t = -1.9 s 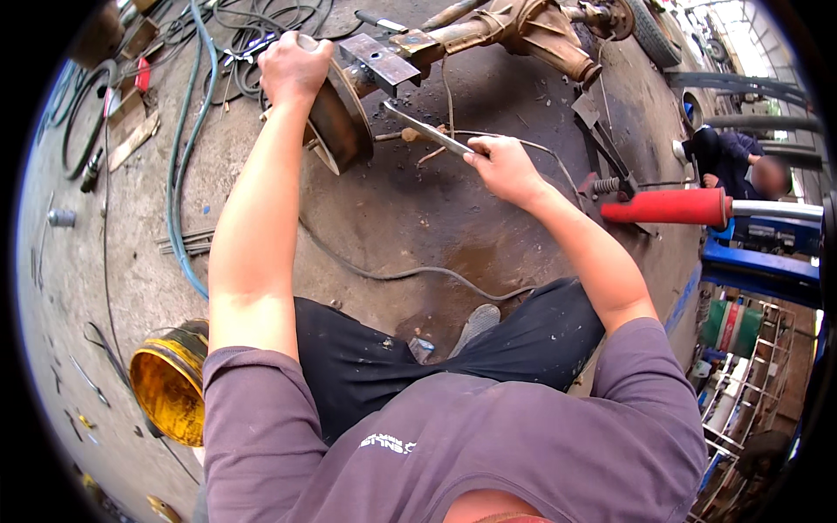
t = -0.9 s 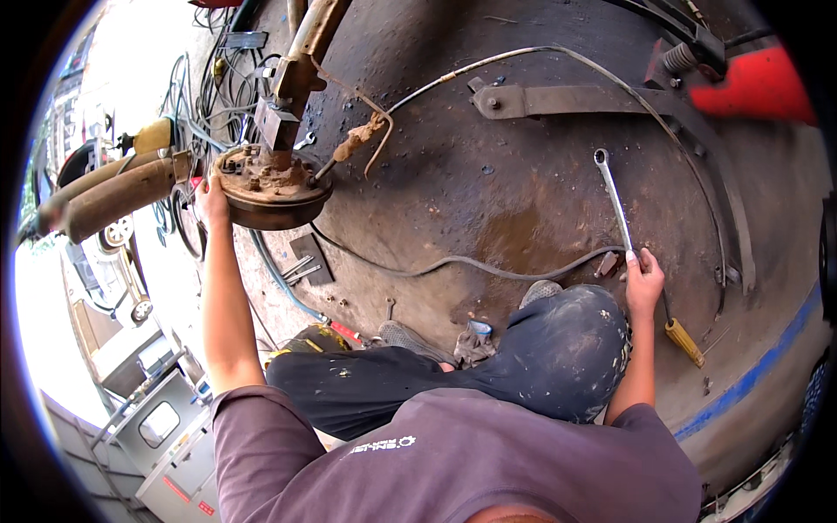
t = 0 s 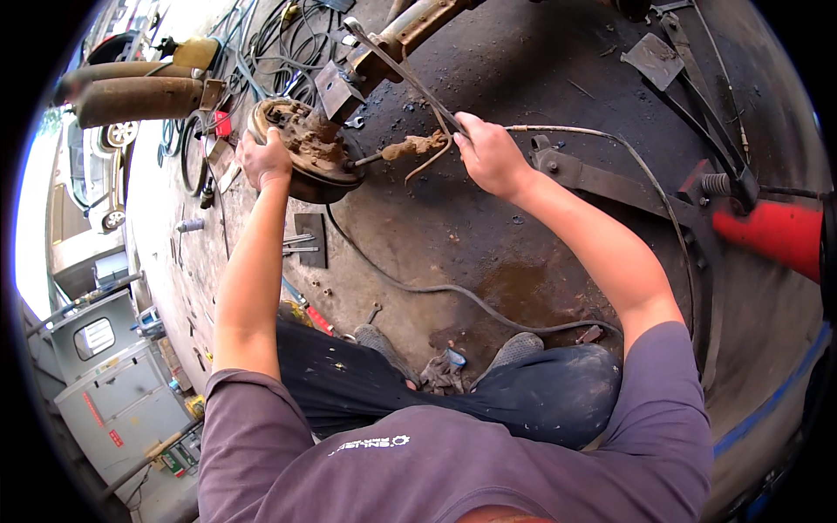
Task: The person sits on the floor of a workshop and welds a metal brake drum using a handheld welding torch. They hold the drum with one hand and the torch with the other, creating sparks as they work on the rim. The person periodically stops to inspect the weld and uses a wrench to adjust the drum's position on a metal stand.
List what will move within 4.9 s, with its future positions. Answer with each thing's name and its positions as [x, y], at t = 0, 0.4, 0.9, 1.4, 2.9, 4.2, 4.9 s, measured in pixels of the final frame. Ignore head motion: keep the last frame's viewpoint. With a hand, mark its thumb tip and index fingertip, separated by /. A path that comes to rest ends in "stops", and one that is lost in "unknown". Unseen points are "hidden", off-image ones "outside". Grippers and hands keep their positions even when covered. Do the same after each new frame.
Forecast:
long silver ring wrench: [408, 78] [357, 76] [357, 73] [352, 51] [362, 63] [347, 74] [363, 52]
rusty rear axle with brake drum: [405, 35] [413, 26] [416, 21] [411, 24] [411, 30] [408, 30] [414, 25]
right hand: [460, 141]/[458, 125] [392, 109]/[394, 108] [387, 103]/[388, 103] [389, 101]/[389, 101] [389, 109]/[390, 108] [390, 103]/[389, 105] [391, 100]/[390, 99]

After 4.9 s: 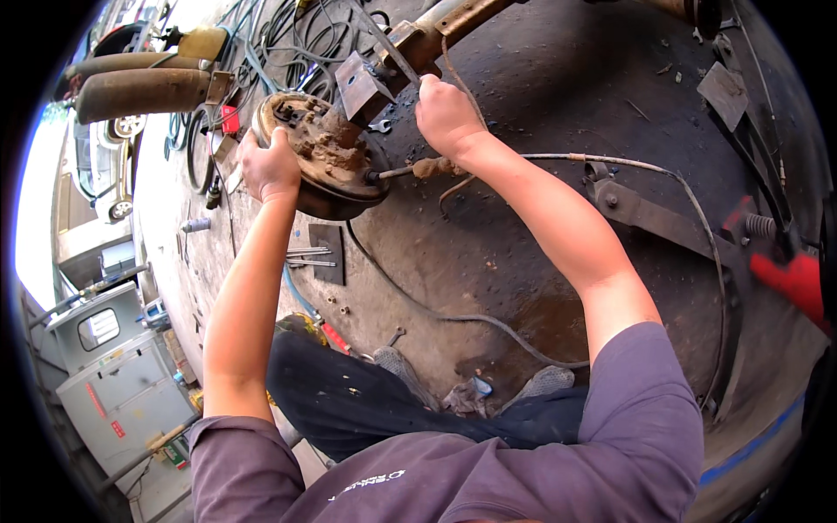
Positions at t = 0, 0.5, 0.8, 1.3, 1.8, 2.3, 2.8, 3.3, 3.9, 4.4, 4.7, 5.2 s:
long silver ring wrench: [391, 48] [371, 59] [377, 61] [405, 91] [424, 50] [418, 74] [416, 68] [427, 29] [467, 45] [384, 52] [386, 64] [376, 70]
rusty rear axle with brake drum: [451, 20] [449, 18] [459, 11] [494, 19] [443, 5] [394, 41] [388, 30] [377, 38] [386, 25] [436, 1] [457, 4] [457, 14]
left hand: [278, 128]/[248, 134] [277, 131]/[249, 136] [279, 130]/[252, 134] [312, 171]/[269, 175] [327, 173]/[278, 178] [339, 171]/[287, 174] [342, 167]/[291, 169] [341, 171]/[292, 170] [329, 160]/[277, 159] [295, 132]/[257, 131] [291, 132]/[255, 132] [284, 125]/[249, 126]
right hand: [423, 106]/[422, 105] [420, 109]/[419, 105] [424, 107]/[422, 101] [458, 144]/[460, 134] [465, 132]/[465, 123] [458, 123]/[463, 121] [453, 111]/[463, 112] [464, 105]/[468, 98] [477, 127]/[480, 117] [432, 115]/[431, 106] [437, 115]/[434, 110] [426, 115]/[425, 109]

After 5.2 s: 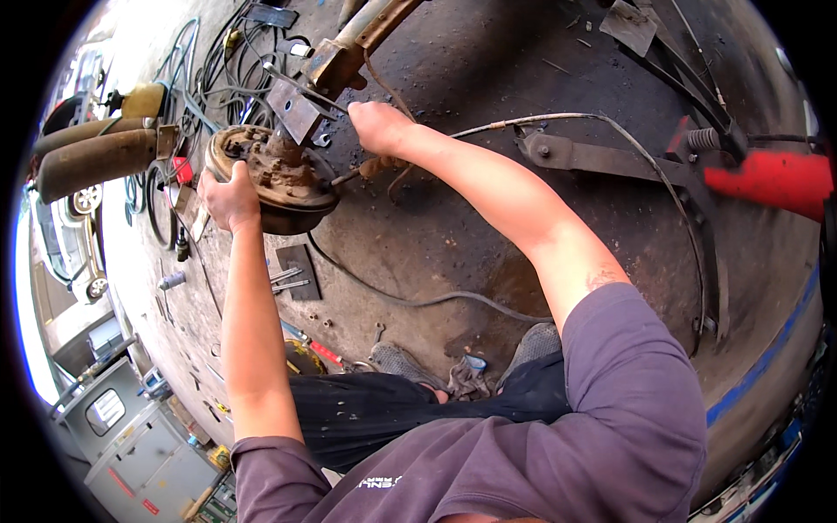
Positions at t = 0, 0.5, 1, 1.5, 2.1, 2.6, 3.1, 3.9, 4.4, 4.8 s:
long silver ring wrench: [310, 92] [308, 88] [315, 77] [320, 86] [608, 213] stops
rusty rear axle with brake drum: [366, 29] [366, 31] [363, 35] [364, 32] outside outside [383, 7] outside stops
left hand: [238, 159]/[206, 167] [236, 155]/[204, 162] [237, 153]/[206, 159] [233, 150]/[206, 157] [230, 138]/[208, 154] [253, 130]/[238, 138] [254, 151]/[212, 157] [322, 490]/[294, 460] outside outside
right hand: [362, 122]/[361, 117] [358, 120]/[354, 116] [360, 119]/[358, 114] [370, 124]/[372, 121] [613, 332]/[594, 313] [610, 437]/[619, 415] [635, 420]/[673, 388] [569, 496]/[589, 468] outside outside

